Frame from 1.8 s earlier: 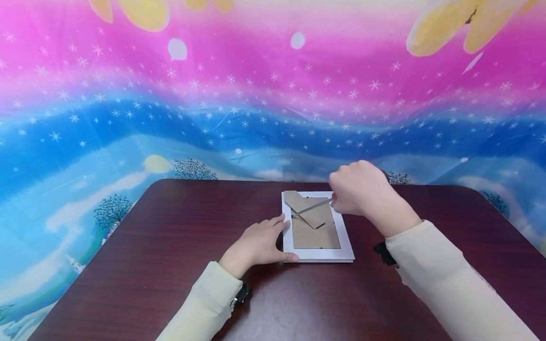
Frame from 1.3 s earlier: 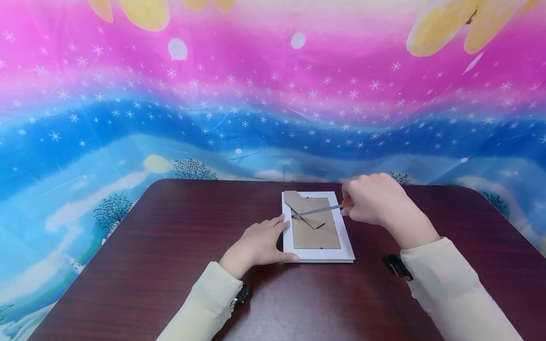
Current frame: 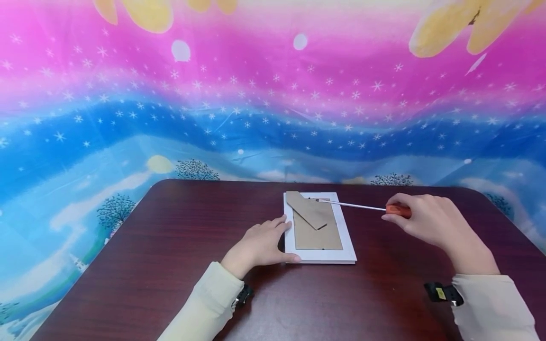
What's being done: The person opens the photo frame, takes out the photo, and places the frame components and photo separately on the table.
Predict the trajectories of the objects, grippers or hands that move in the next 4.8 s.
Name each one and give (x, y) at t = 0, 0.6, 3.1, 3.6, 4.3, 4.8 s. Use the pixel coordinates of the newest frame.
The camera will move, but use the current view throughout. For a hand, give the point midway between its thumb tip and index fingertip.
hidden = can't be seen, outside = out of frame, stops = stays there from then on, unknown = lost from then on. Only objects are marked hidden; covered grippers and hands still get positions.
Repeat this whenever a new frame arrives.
orange and black screwdriver: (389, 210) (424, 204) hidden hidden (470, 239) (470, 239)
right hand: (389, 214) (423, 206) unknown

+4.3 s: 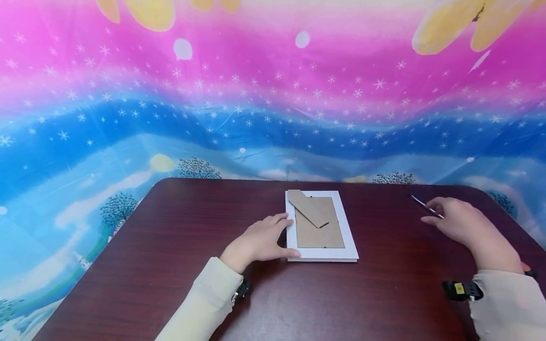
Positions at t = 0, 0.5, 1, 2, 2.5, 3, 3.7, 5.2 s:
white picture frame: (319, 225) (319, 225) (319, 225) (319, 225) (320, 226) (322, 223) (326, 220) (326, 213)
left hand: (300, 237) (293, 230) (296, 241) (300, 247) (301, 246) (307, 244) (309, 237) (297, 217)
right hand: (430, 214) (386, 224) (361, 240) (358, 248) (355, 252) (357, 245) (366, 234) (345, 214)

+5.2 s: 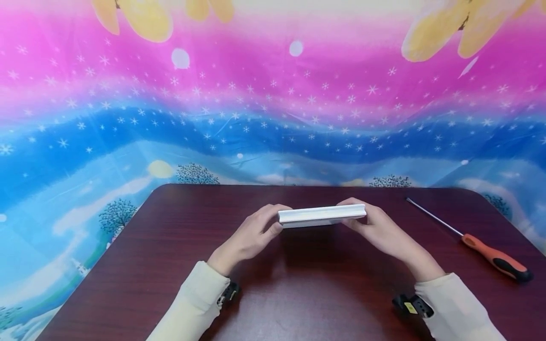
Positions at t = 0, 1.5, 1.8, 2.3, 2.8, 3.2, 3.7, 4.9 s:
white picture frame: (322, 216) (316, 208) (315, 207) (311, 201) (309, 210) (313, 220) (313, 228) (314, 236)
photo of a potted plant: hidden (311, 215) (310, 213) (306, 205) (309, 211) (311, 219) (311, 229) (310, 235)
left hand: (292, 220) (292, 214) (291, 213) (285, 199) (289, 199) (288, 210) (290, 222) (291, 228)
right hand: (341, 216) (332, 211) (332, 210) (333, 199) (334, 196) (335, 208) (335, 220) (332, 228)

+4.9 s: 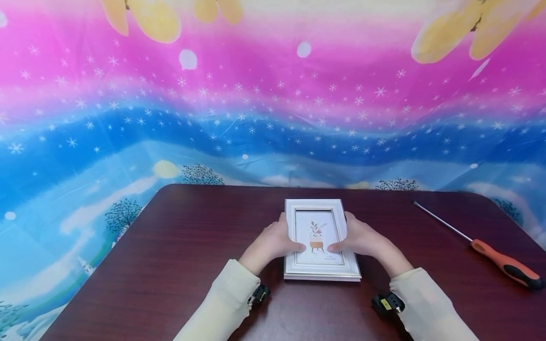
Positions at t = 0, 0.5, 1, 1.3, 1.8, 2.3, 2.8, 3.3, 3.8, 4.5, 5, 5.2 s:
white picture frame: (319, 239) (321, 240) (319, 238) (313, 235) (302, 230) (286, 223) (261, 224) (231, 221) (212, 220) (195, 220) (192, 222) (191, 223)
left hand: (296, 230) (296, 231) (294, 236) (290, 237) (281, 229) (267, 224) (243, 223) (212, 221) (192, 223) (174, 223) stops
right hand: (338, 231) (338, 233) (339, 231) (336, 228) (329, 222) (328, 215) (328, 226) stops

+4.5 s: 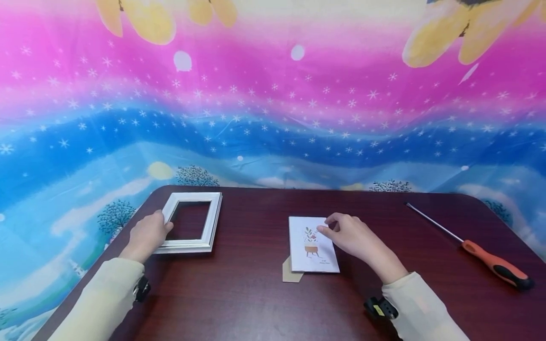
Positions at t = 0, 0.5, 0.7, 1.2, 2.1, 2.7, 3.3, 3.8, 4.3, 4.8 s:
left hand: (168, 225) (165, 225) (164, 226) (165, 229) (164, 229) (180, 213) (225, 215) (254, 219) (256, 226) (256, 229)
right hand: (325, 230) (325, 229) (325, 229) (326, 229) (327, 229) (327, 229) (324, 229) (319, 231) (313, 237) (310, 251)

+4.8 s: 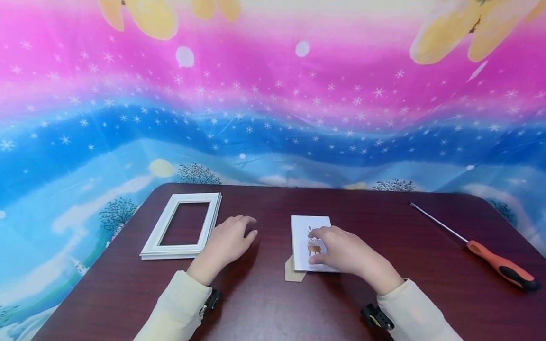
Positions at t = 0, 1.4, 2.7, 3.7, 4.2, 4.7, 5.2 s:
clear glass pane: (317, 242) (327, 238) (345, 237) (345, 236) (348, 233) stops
right hand: (313, 251) (313, 258) (342, 248) (342, 249) (325, 245) (311, 258) (309, 266)

